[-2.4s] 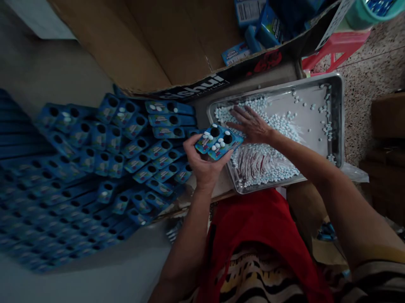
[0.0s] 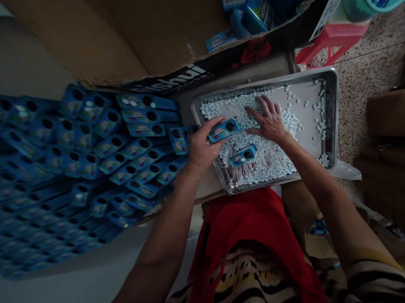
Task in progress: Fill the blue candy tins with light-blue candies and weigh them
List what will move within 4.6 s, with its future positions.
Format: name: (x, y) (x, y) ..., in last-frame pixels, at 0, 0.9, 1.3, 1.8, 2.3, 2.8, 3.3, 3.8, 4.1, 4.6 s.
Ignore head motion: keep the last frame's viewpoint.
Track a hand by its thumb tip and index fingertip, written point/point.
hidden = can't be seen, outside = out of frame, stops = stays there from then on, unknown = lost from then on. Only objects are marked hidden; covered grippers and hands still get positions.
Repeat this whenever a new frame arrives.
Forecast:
blue candy tin: (223, 130) (251, 126) (247, 125) (238, 127) (232, 133) (231, 129) (241, 129) (232, 134) (195, 180) (197, 187)
left hand: (230, 139)/(224, 118) (245, 135)/(255, 117) (237, 135)/(249, 116) (237, 132)/(239, 120) (232, 138)/(230, 127) (234, 136)/(233, 122) (239, 137)/(244, 122) (229, 142)/(230, 128) (199, 187)/(186, 175) (198, 190)/(179, 186)
right hand: (247, 128)/(250, 110) (283, 94)/(268, 113) (278, 103)/(256, 115) (279, 142)/(278, 141) (261, 148)/(261, 126) (285, 112)/(280, 124) (268, 93)/(263, 116) (277, 139)/(280, 140) (294, 139)/(299, 131) (279, 139)/(276, 133)

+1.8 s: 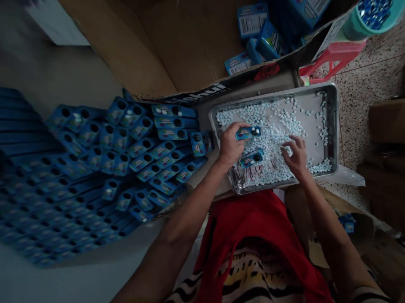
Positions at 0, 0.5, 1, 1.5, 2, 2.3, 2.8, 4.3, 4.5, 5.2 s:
blue candy tin: (247, 133) (243, 138) (242, 135) (250, 135) (243, 138) (209, 178) (209, 186) stops
blue candy tin: (252, 158) (252, 158) (252, 158) (252, 158) (252, 158) (252, 158) (252, 158) hidden (235, 128) (227, 139)
left hand: (246, 137)/(249, 127) (243, 143)/(241, 133) (244, 140)/(244, 129) (248, 142)/(253, 129) (240, 146)/(241, 134) (213, 185)/(202, 174) (209, 189)/(193, 184) unknown
right hand: (284, 147)/(282, 146) (267, 152)/(267, 132) (289, 120)/(285, 130) (276, 106)/(271, 124) (282, 144)/(284, 145) (297, 145)/(301, 137) (284, 144)/(281, 139) (273, 166)/(283, 148) (268, 174)/(272, 147) (245, 154)/(245, 152)

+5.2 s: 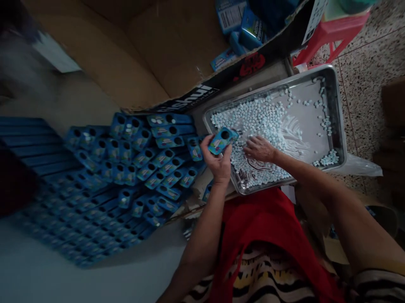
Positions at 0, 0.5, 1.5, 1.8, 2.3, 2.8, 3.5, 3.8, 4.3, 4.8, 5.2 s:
blue candy tin: (208, 192) (208, 192) (208, 192) (208, 192) (208, 192) (208, 192) (208, 192) (208, 192) (208, 192) (204, 162) (208, 163)
blue candy tin: (221, 141) (243, 147) (245, 145) (248, 143) (249, 147) (255, 150) (255, 149) (262, 151) (197, 227) (188, 190) (187, 192)
left hand: (230, 145)/(213, 138) (246, 150)/(241, 142) (245, 149)/(243, 140) (251, 147)/(245, 138) (250, 153)/(246, 142) (254, 155)/(253, 146) (259, 154)/(256, 145) (263, 157)/(260, 149) (201, 226)/(191, 227) (189, 193)/(181, 194) (232, 197)/(225, 184)
right hand: (245, 154)/(245, 151) (272, 124)/(268, 135) (282, 125)/(282, 130) (280, 148)/(283, 144) (282, 156)/(282, 153) (265, 158)/(258, 151) (264, 152)/(269, 149) (267, 146)/(275, 147) (230, 184)/(214, 176) (212, 159)/(203, 158) (257, 153)/(252, 161)

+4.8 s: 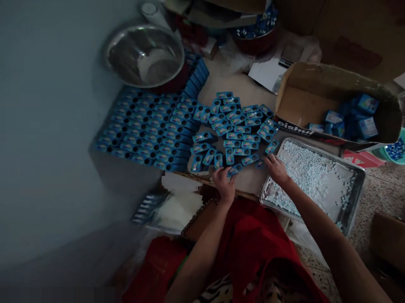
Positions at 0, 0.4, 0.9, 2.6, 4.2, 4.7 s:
large steel bowl: (145, 56) (145, 56) (145, 56) (206, 79) (243, 133) (243, 133)
rectangular metal tray: (313, 185) (313, 185) (313, 185) (313, 185) (332, 220) (310, 197)
pile of light-blue candies: (302, 175) (302, 175) (302, 175) (302, 175) (297, 193) (287, 179)
left hand: (236, 172)/(229, 168) (279, 195)/(278, 184) (331, 170)/(336, 165) (208, 128)/(208, 121) (273, 187)/(267, 189) (262, 181)/(259, 183)
right hand: (268, 165)/(262, 160) (304, 183)/(296, 185) (340, 203)/(336, 188) (314, 194)/(313, 191) (377, 249)/(374, 250) (345, 219)/(345, 218)

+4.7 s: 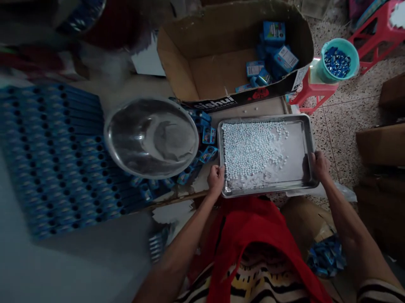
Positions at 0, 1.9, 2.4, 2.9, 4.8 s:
rectangular metal tray: (267, 156) (258, 142) stops
pile of light-blue candies: (248, 151) (246, 144) (232, 140) stops
left hand: (223, 167)/(221, 171) (250, 126)/(252, 125) (219, 125)/(225, 126) (148, 130)/(155, 128) (161, 133)/(150, 127)
right hand: (312, 155)/(314, 154) (257, 129)/(254, 121) (234, 124)/(231, 123) (169, 130)/(166, 131) (194, 132)/(188, 129)

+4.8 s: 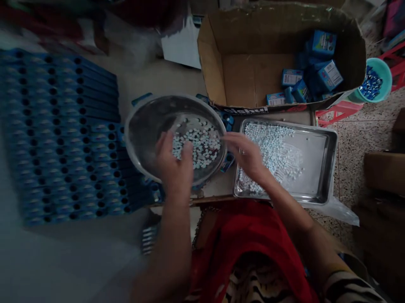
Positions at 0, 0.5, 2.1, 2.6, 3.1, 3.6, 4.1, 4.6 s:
pile of light-blue candies: (272, 156) (266, 159) (268, 161) (265, 160) (265, 164) (266, 160) (269, 161) (271, 160)
left hand: (194, 143)/(182, 133) (259, 137)/(258, 133) unknown
right hand: (227, 145)/(220, 140) (262, 138)/(262, 135) (203, 154)/(198, 144) (284, 135)/(290, 130) (273, 186)/(281, 164) (260, 172)/(269, 154) (265, 176)/(268, 165) (210, 155)/(194, 142)

